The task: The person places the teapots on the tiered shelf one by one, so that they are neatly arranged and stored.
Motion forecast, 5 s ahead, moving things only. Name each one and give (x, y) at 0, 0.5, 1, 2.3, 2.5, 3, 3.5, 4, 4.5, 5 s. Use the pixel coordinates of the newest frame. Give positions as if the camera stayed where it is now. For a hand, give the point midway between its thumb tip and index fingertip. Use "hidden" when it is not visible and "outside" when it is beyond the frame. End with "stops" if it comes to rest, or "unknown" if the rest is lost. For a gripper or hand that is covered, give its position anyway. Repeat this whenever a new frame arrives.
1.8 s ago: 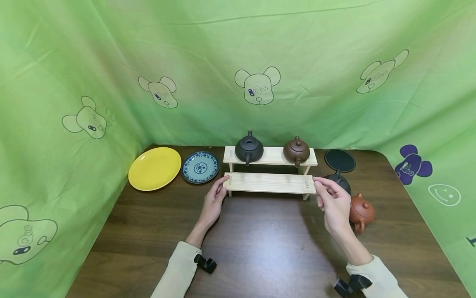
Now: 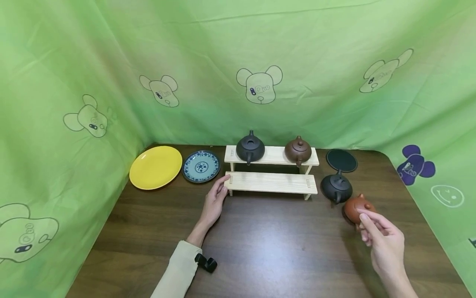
orange-red clay teapot: (359, 209) (359, 209) (359, 209) (360, 212) (360, 213) (361, 214) (368, 213) (373, 209) (354, 202) (333, 196)
right hand: (366, 215) (376, 225) (377, 231) (362, 234) (363, 234) (367, 233) (373, 232) (376, 232) (358, 225) (338, 219)

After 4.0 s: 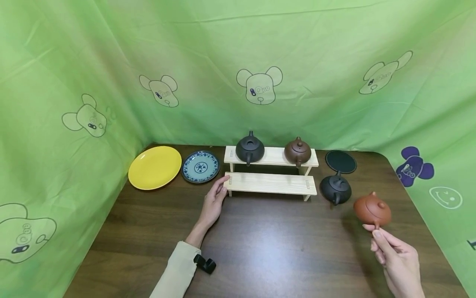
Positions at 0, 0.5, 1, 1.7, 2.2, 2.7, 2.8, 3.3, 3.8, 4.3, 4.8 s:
orange-red clay teapot: (373, 210) (354, 203) (333, 197) (308, 195) (297, 190) (285, 187) (282, 187) (272, 185) (261, 182) (254, 180) (252, 177)
right hand: (375, 233) (358, 226) (337, 220) (314, 217) (302, 210) (287, 206) (285, 206) (273, 204) (262, 201) (254, 198) (251, 195)

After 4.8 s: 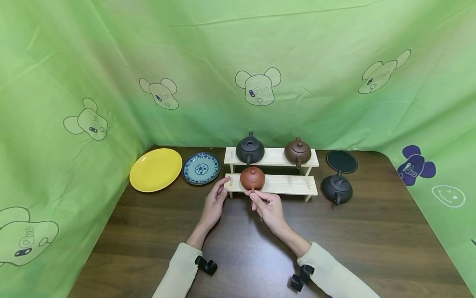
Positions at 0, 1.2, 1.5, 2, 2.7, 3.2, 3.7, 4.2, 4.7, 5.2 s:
right hand: (252, 196) (254, 194) (258, 196) (268, 201) (288, 204) (303, 205) (322, 207) (344, 208) (346, 206) (342, 204)

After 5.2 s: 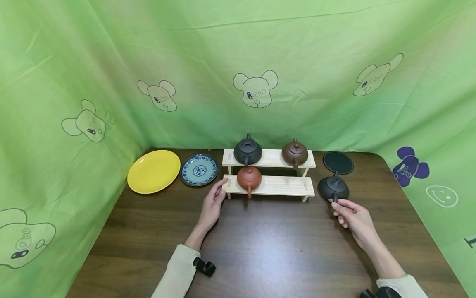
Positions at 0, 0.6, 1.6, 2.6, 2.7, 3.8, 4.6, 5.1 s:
black clay teapot: (333, 189) (333, 188) (334, 190) (337, 189) (336, 189) (311, 194) (296, 188) (292, 184)
right hand: (338, 205) (336, 201) (340, 200) (342, 204) (341, 205) (316, 214) (301, 207) (296, 199)

